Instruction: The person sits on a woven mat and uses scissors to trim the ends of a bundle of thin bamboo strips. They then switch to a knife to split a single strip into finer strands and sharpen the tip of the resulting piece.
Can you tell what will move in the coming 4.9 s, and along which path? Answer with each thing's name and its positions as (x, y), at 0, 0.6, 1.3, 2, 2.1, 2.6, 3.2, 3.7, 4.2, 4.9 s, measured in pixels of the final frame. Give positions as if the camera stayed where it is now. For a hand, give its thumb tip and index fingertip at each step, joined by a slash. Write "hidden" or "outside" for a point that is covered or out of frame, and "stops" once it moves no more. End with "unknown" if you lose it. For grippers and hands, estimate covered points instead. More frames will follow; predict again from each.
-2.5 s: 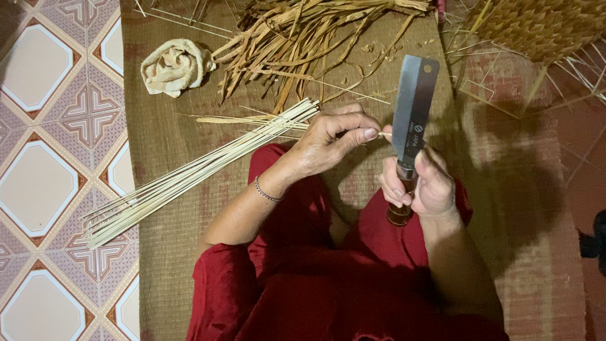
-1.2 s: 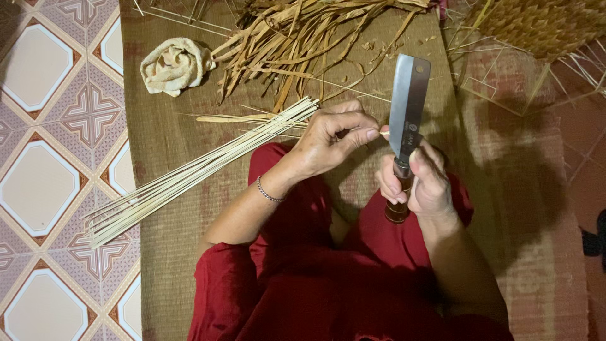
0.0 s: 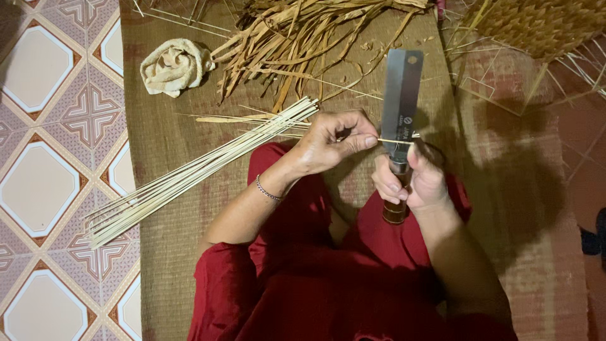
cleaver knife with wooden handle: (399, 135) (402, 132) (398, 133) (405, 127) (403, 129) (398, 131) (381, 132) (364, 157) (442, 114) (459, 109)
thin bamboo strip: (381, 139) (373, 135) (401, 130) (441, 113) (445, 118) (450, 115) (458, 85) (407, 71) (368, 73) (336, 75)
left hand: (373, 144)/(373, 142) (368, 142)/(366, 141) (368, 137)/(367, 138) (361, 135)/(361, 137) (362, 134)/(361, 136) (366, 136)/(365, 136) (385, 121)/(374, 81) (398, 79)/(390, 80) unknown
right hand: (418, 145)/(381, 141) (418, 144)/(378, 130) (414, 138)/(379, 136) (423, 134)/(383, 126) (422, 135)/(382, 127) (412, 137)/(378, 128) (394, 130)/(381, 131) (362, 139)/(358, 140) (456, 109)/(432, 115) (476, 112)/(451, 102)

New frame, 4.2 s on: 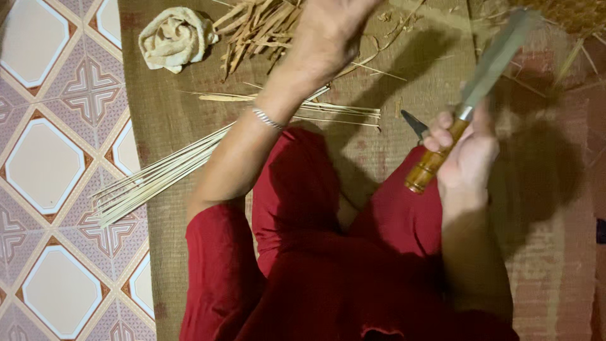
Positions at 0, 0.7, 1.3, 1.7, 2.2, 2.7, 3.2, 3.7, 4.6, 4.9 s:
cleaver knife with wooden handle: (471, 102) (489, 95) (480, 97) (440, 117) (437, 125) (433, 127) (433, 128) (432, 129) (426, 133) (423, 128)
thin bamboo strip: (392, 51) (353, 49) stops
thin bamboo strip: (327, 108) (327, 108) (327, 108) (349, 94) (342, 108) (346, 107) (347, 106) (347, 109) (348, 115) (346, 119)
right hand: (487, 97)/(459, 102) (509, 99)/(482, 86) (500, 97)/(474, 80) (458, 117)/(432, 104) (454, 138)/(414, 108) (452, 144)/(411, 113) (453, 146)/(411, 115) (451, 149)/(411, 116) (445, 148)/(408, 123) (440, 146)/(415, 120)

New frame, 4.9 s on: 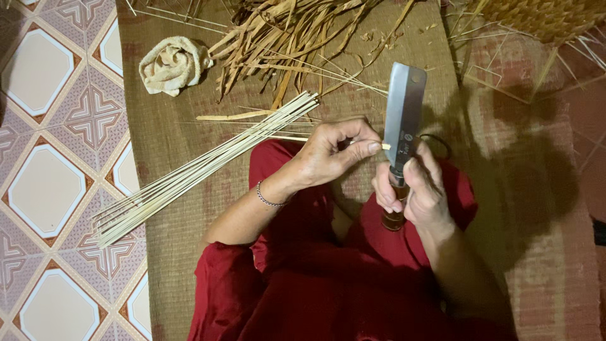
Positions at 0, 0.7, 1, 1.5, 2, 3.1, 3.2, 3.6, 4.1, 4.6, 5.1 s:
cleaver knife with wooden handle: (401, 146) (414, 143) (408, 147) (395, 146) (411, 139) (421, 148) (420, 149) (418, 150) (411, 149) (396, 150) (407, 142)
thin bamboo strip: (331, 141) (332, 144) (334, 146) (334, 148) (348, 138) (336, 132) (336, 132) (334, 132) (332, 133) (336, 139) (341, 136)
left hand: (378, 148)/(379, 145) (370, 149)/(361, 150) (371, 149)/(358, 154) (374, 151)/(366, 153) (376, 145)/(374, 139) (367, 143)/(373, 135) (367, 142)/(372, 136) (366, 145)/(372, 139) (367, 146)/(370, 140) (372, 151)/(372, 146) (373, 144)/(374, 137)
right hand: (418, 161)/(393, 139) (430, 157)/(377, 143) (427, 158)/(372, 143) (414, 156)/(371, 149) (429, 150)/(388, 135) (441, 163)/(400, 135) (440, 164)/(399, 136) (434, 164)/(395, 139) (430, 161)/(392, 141) (415, 159)/(377, 139) (424, 150)/(383, 133)

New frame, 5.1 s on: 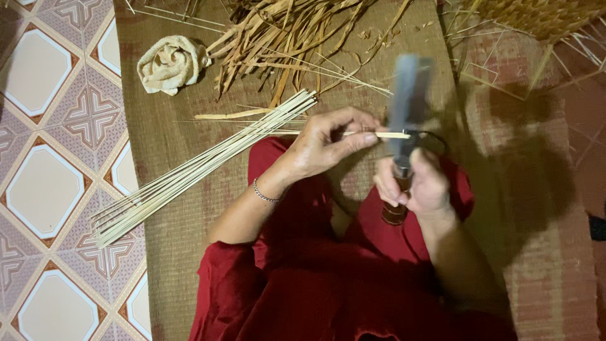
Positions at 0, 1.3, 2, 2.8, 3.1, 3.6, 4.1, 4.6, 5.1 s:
cleaver knife with wooden handle: (404, 139) (414, 143) (412, 148) (408, 155) (406, 155) (402, 156) (395, 151) (413, 148) (400, 148)
thin bamboo strip: (339, 134) (325, 125) (325, 126) (324, 127) (324, 128) (323, 127) (324, 131) (333, 136) (339, 141)
left hand: (371, 142)/(372, 134) (372, 143)/(382, 129) (372, 147)/(384, 134) (368, 154)/(381, 145) (368, 152)/(380, 143) (369, 154)/(380, 146) (375, 154)/(381, 146) (355, 146)/(361, 142) (362, 149)/(366, 144)
right hand: (422, 147)/(381, 130) (431, 157)/(387, 129) (430, 161)/(388, 134) (425, 171)/(384, 145) (424, 169)/(383, 144) (419, 169)/(382, 144) (413, 163)/(379, 142) (430, 161)/(371, 143) (418, 161)/(374, 140)

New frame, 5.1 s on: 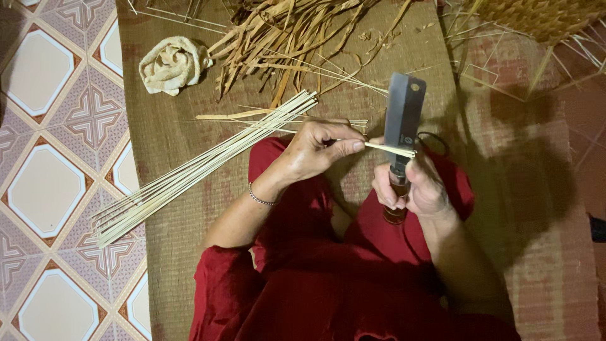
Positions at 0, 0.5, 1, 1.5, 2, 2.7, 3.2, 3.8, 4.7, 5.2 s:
cleaver knife with wooden handle: (401, 147) (390, 146) (394, 141) (378, 107) (385, 86) (420, 59) (496, 62) (454, 80) (395, 130) (391, 138)
thin bamboo strip: (339, 139) (351, 142) (379, 141) (385, 104) (375, 106) (363, 118) (328, 115) (335, 109) (300, 110) (295, 112)
left hand: (363, 148)/(366, 143) (362, 147)/(369, 142) (359, 142)/(363, 141) (347, 126)/(353, 121) (347, 150)/(351, 155) (311, 179)/(315, 183) (290, 189)/(293, 191) (320, 142)/(320, 146) (327, 116)/(330, 109) (358, 137)/(348, 128)
right hand: (418, 160)/(374, 139) (411, 155)/(378, 147) (409, 154)/(366, 136) (392, 130)/(393, 105) (396, 104)/(411, 67) (426, 68)/(439, 38) (502, 44)/(511, 27) (469, 69)/(448, 56) (409, 138)/(377, 117) (409, 145)/(379, 134)

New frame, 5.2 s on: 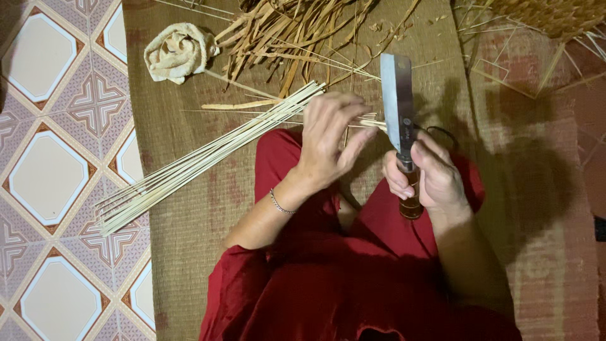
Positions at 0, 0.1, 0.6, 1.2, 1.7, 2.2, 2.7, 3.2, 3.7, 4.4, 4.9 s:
cleaver knife with wooden handle: (402, 134) (402, 138) (412, 142) (412, 147) (410, 150) (407, 149) (409, 146) (400, 142) (405, 142) (396, 138) (406, 139)
thin bamboo strip: (305, 104) (311, 113) (327, 144) (328, 148) (327, 146) (328, 143) (328, 144) (327, 147) stops
left hand: (369, 132)/(359, 123) (375, 131)/(370, 124) (377, 142)/(379, 135) (375, 145)/(381, 143) (375, 146)/(379, 144) (377, 148)/(378, 144) (380, 144)/(377, 144) (379, 144)/(377, 144) (374, 139)/(371, 138) stops
right hand: (421, 143)/(391, 130) (423, 146)/(387, 131) (432, 156)/(388, 131) (431, 159)/(386, 141) (429, 160)/(386, 142) (427, 162)/(385, 142) (428, 157)/(384, 138) (420, 153)/(384, 142) (425, 146)/(382, 131) (416, 146)/(381, 144) (425, 144)/(381, 137)

